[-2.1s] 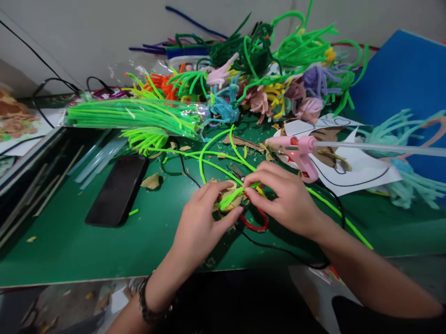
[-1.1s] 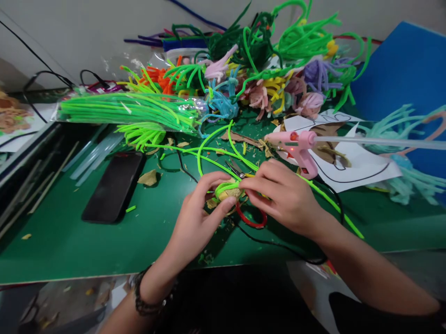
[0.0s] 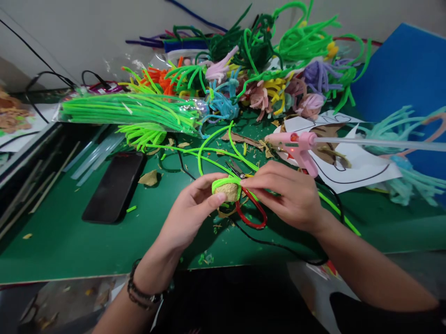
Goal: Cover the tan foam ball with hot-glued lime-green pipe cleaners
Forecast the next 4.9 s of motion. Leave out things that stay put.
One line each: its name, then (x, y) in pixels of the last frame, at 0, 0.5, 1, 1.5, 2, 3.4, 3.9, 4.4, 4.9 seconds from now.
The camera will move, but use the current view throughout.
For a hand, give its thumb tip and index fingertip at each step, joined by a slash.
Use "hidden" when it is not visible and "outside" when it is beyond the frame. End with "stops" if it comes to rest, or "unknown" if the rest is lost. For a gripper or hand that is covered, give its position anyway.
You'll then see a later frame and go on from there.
tan foam ball with lime-green wrapping: (226, 190) (225, 188) (224, 186) (223, 182) (223, 182) (236, 211) (231, 203) (229, 202) (228, 199)
lime-green pipe cleaner: (322, 197) (320, 197) (318, 197) (320, 197) (319, 202) (325, 206) (282, 194) (331, 210) (331, 210)
left hand: (233, 193)/(229, 180) (232, 190)/(224, 185) (229, 186)/(222, 184) (228, 183)/(221, 181) (229, 182)/(221, 180) (241, 218)/(240, 206) (237, 210)/(235, 202) (236, 210)/(232, 199) (234, 207)/(238, 189)
right hand: (250, 188)/(240, 191) (246, 187)/(239, 187) (243, 189)/(238, 191) (245, 187)/(236, 186) (246, 190)/(237, 190) (246, 197)/(239, 197) (250, 196)/(244, 196) (251, 198)/(241, 202) (251, 197)/(239, 201)

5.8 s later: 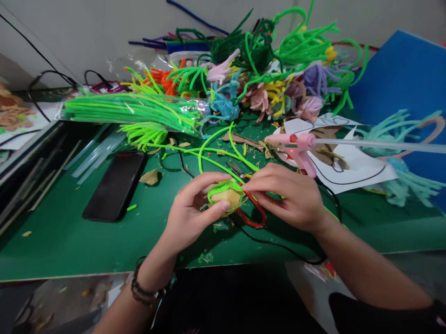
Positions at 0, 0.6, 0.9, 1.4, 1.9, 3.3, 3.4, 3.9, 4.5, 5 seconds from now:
tan foam ball with lime-green wrapping: (226, 198) (226, 202) (224, 200) (223, 195) (227, 196) (227, 194) (227, 194) (229, 195) (234, 199) (239, 210)
lime-green pipe cleaner: (330, 212) (330, 214) (327, 212) (325, 211) (279, 191) (320, 214) (320, 213) (319, 211) (274, 186) (274, 184)
left hand: (231, 202)/(233, 182) (235, 211)/(233, 195) (233, 205)/(229, 190) (230, 197)/(224, 185) (230, 197)/(222, 173) (239, 203)/(244, 185) (239, 202)/(244, 185) (239, 204)/(243, 187) (237, 206)/(239, 178) (243, 217)/(237, 204)
right hand: (252, 192)/(241, 194) (250, 196)/(241, 199) (248, 195)/(241, 197) (248, 191)/(239, 192) (248, 185)/(249, 189) (243, 190)/(247, 193) (242, 190)/(248, 194) (243, 188)/(250, 196) (249, 182)/(248, 186) (246, 185)/(245, 188)

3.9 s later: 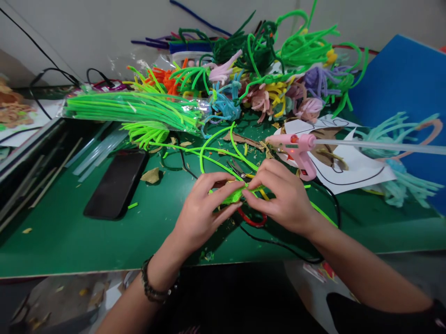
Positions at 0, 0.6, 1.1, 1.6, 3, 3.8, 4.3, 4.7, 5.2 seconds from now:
tan foam ball with lime-green wrapping: (230, 194) (235, 197) (240, 208) (242, 220) (210, 176) (212, 178) (209, 178) (214, 185) (207, 185)
lime-green pipe cleaner: (319, 210) (275, 184) (276, 183) (306, 236) (221, 122) (225, 121) (221, 119) (223, 127) (224, 156)
pink hot glue gun: (296, 147) (296, 147) (296, 147) (296, 147) (370, 114) (310, 161) (307, 157) (321, 157) (314, 169)
left hand: (240, 203)/(244, 186) (238, 204)/(241, 177) (244, 215)/(239, 203) (247, 226)/(240, 212) (213, 181)/(204, 174) (217, 184)/(208, 177) (211, 181)/(204, 175) (217, 186)/(206, 170) (227, 190)/(216, 188)
right hand: (245, 187)/(251, 194) (250, 181)/(250, 184) (248, 184)/(247, 187) (237, 191)/(236, 191) (338, 131)/(345, 136) (280, 179)/(297, 190) (299, 175)/(310, 180) (298, 177)/(315, 180) (284, 197)/(305, 203)

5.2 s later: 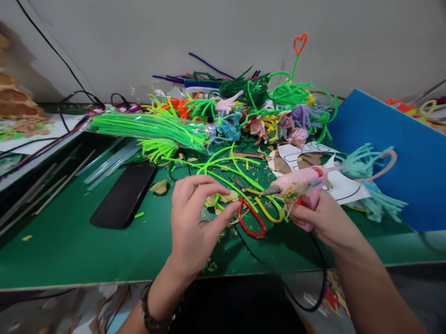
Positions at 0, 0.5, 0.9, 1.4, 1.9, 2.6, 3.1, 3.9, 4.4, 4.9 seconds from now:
tan foam ball with lime-green wrapping: (214, 196) (208, 195) (210, 192) (210, 190) (228, 200) (227, 201) (224, 202) (226, 204) (224, 201) (224, 199)
lime-green pipe cleaner: (233, 170) (237, 171) (231, 162) (229, 146) (248, 150) (252, 148) (249, 146) (249, 145) (248, 139) (252, 140)
left hand: (235, 197)/(226, 195) (205, 190)/(198, 182) (214, 190)/(202, 199) (214, 192)/(205, 184) (235, 203)/(224, 190) (235, 206)/(224, 192) (232, 206)/(221, 191) (234, 208)/(219, 193) (231, 205)/(221, 191) (231, 204)/(222, 191)
right hand: (281, 208)/(298, 213) (288, 210)/(301, 215) (283, 201)/(294, 205) (281, 198)/(295, 206) (276, 205)/(290, 215) (281, 205)/(291, 212) (286, 205)/(298, 215) (291, 207)/(302, 214) (293, 208)/(298, 214) (295, 208)/(298, 213)

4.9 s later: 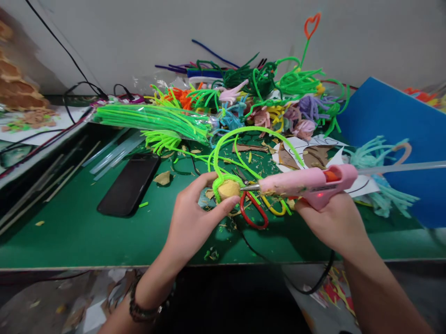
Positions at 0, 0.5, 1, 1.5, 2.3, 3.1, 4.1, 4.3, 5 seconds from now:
tan foam ball with lime-green wrapping: (227, 189) (228, 187) (227, 188) (227, 187) (227, 186) (228, 185) (228, 184) (229, 184) (221, 180)
lime-green pipe cleaner: (256, 129) (252, 134) (243, 132) (240, 129) (229, 131) (230, 128) (227, 127) (227, 123) (213, 131)
pink hot glue gun: (314, 184) (313, 182) (313, 184) (310, 188) (316, 186) (310, 191) (304, 193) (302, 194) (331, 185)
left hand: (234, 194)/(225, 182) (230, 188)/(224, 180) (229, 190)/(223, 192) (227, 187)/(222, 192) (231, 185)/(230, 184) (230, 185)/(224, 184) (231, 184)/(225, 186) (231, 186)/(226, 183) (223, 179)/(219, 181)
right hand: (300, 200)/(303, 205) (298, 200)/(303, 204) (299, 200)/(302, 204) (288, 201)/(302, 211) (302, 201)/(310, 212) (298, 205)/(302, 213) (294, 207)/(296, 214) (293, 207)/(294, 213) (298, 197)/(308, 206)

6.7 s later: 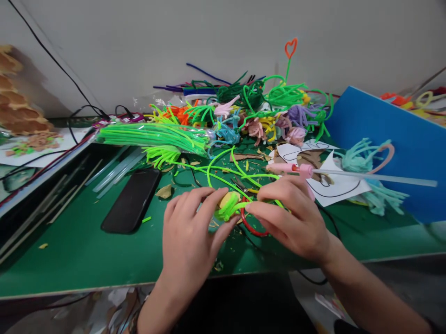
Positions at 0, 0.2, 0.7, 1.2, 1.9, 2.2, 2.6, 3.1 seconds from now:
tan foam ball with lime-green wrapping: (228, 205) (232, 206) (238, 211) (239, 212) (239, 216) (240, 218) (237, 219) (239, 210)
lime-green pipe cleaner: (252, 203) (250, 207) (252, 213) (252, 215) (264, 216) (257, 217) (251, 214) (266, 209)
left hand: (234, 213)/(227, 192) (236, 213)/(230, 193) (240, 216)/(238, 197) (240, 216)/(240, 203) (245, 222)/(244, 207) (249, 229)/(245, 210) (248, 229)/(243, 211) (249, 222)/(243, 204)
right hand: (259, 211)/(246, 211) (257, 211)/(251, 209) (252, 217)/(255, 217) (253, 218)/(255, 219) (257, 215)/(259, 217) (266, 216)/(260, 220) (265, 214)/(253, 219) (257, 208)/(256, 210)

